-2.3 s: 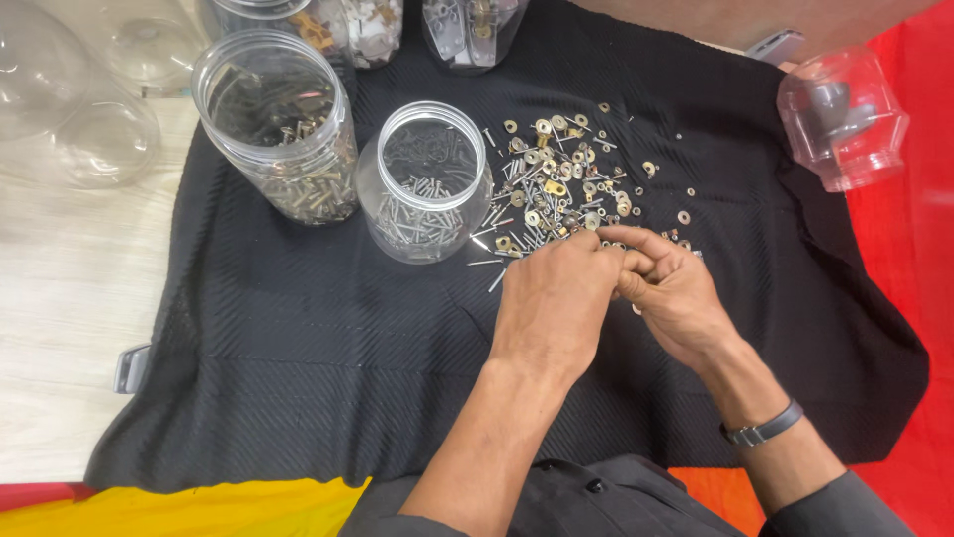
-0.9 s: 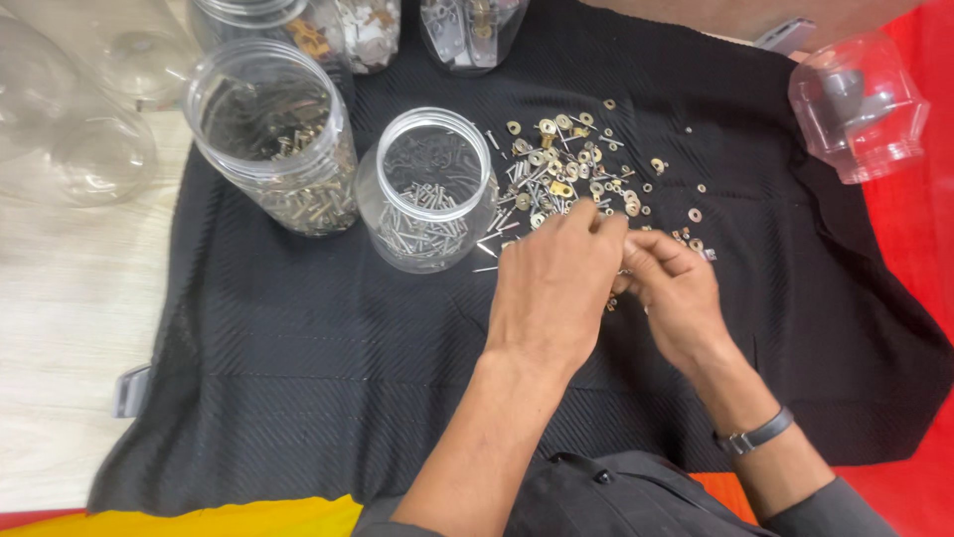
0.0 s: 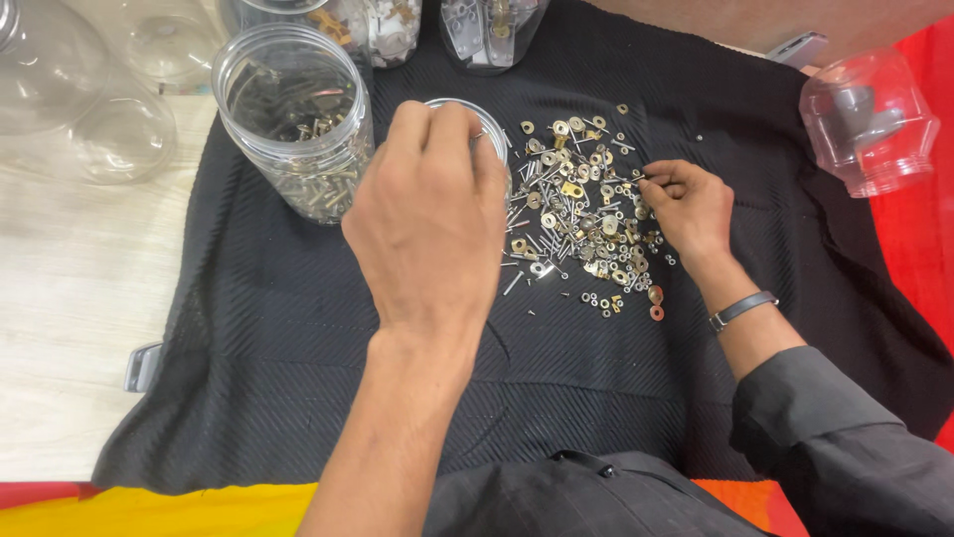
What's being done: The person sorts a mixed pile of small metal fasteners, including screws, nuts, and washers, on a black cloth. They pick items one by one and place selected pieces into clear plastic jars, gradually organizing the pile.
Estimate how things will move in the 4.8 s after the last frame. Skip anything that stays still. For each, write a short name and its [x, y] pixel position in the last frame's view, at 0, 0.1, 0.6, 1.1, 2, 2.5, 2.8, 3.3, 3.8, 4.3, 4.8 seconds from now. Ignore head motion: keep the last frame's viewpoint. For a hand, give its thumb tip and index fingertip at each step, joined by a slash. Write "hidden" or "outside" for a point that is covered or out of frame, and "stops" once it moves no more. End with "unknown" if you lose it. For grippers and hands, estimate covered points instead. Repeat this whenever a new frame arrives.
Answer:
left hand: [488, 139]/[473, 138] [484, 136]/[470, 130] [533, 156]/[519, 143] [604, 300]/[606, 295] [519, 128]/[495, 139] [491, 148]/[468, 138] [538, 140]/[533, 109] [613, 284]/[622, 250] [645, 243]/[644, 236] [494, 147]/[472, 134] [579, 179]/[586, 135]
right hand: [642, 183]/[646, 167] [637, 181]/[640, 168] [658, 200]/[658, 194] [618, 295]/[604, 295] [638, 187]/[637, 173] [636, 190]/[636, 183] [637, 194]/[639, 188] [632, 276]/[615, 257] [666, 240]/[646, 238] [646, 174]/[643, 151] [647, 187]/[648, 178]

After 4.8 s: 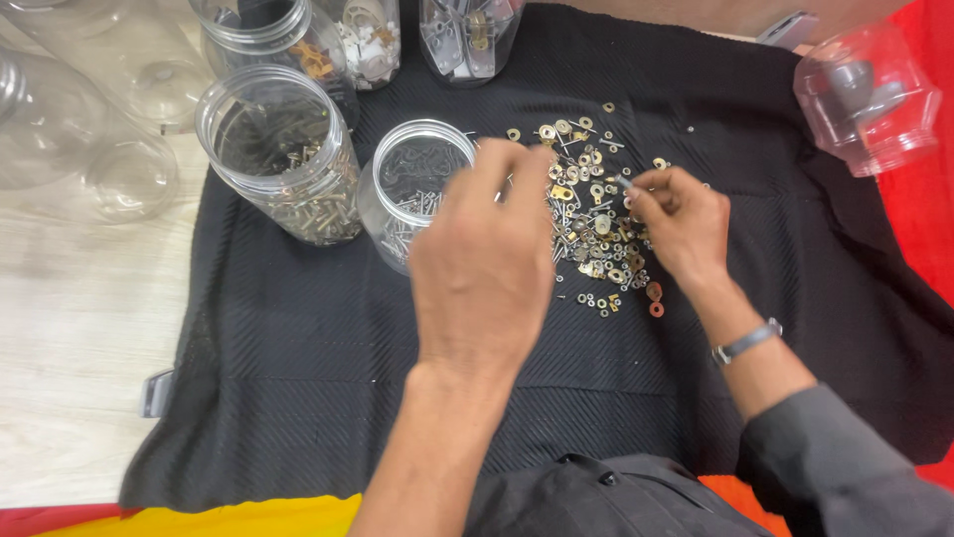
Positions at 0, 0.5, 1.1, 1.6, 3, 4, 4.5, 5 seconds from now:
small silver screw: [613, 143] [613, 143] [613, 143] [614, 149] [574, 235] hidden hidden hidden
short silver screw: [623, 183] [607, 285] hidden hidden hidden hidden hidden hidden
left hand: [537, 200]/[538, 159] [586, 304]/[593, 291] [520, 188]/[517, 170] [461, 176]/[440, 146] [569, 252]/[558, 245] [451, 180]/[438, 165] [553, 221]/[544, 217] [587, 245]/[573, 252]
right hand: [634, 194]/[635, 185] [611, 295]/[606, 285] [633, 153]/[630, 133] [622, 156]/[626, 152] [592, 238]/[579, 229] [592, 146]/[595, 141] [588, 143]/[597, 132] [596, 136]/[597, 131]

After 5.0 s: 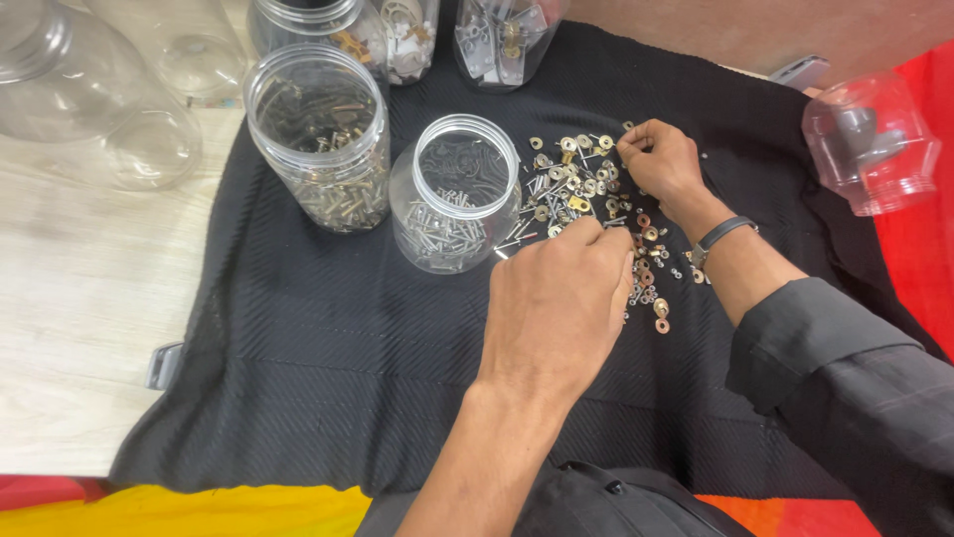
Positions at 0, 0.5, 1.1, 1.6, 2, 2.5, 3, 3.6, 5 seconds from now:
thin metal screw: [617, 146] [618, 147] [623, 273] hidden hidden hidden hidden hidden hidden
left hand: [635, 255]/[616, 261] [637, 267]/[621, 262] [613, 285]/[605, 263] [487, 161]/[486, 151] [463, 158]/[457, 142] [573, 223]/[578, 189] [602, 299]/[612, 282] [487, 172]/[476, 167] [601, 274]/[600, 259]
right hand: [620, 150]/[621, 146] [624, 154]/[626, 153] [614, 280]/[617, 272] [622, 157]/[628, 144] [610, 153]/[610, 149] [634, 195]/[628, 196] [622, 285]/[608, 292] [642, 174]/[640, 173] [690, 187]/[680, 190]

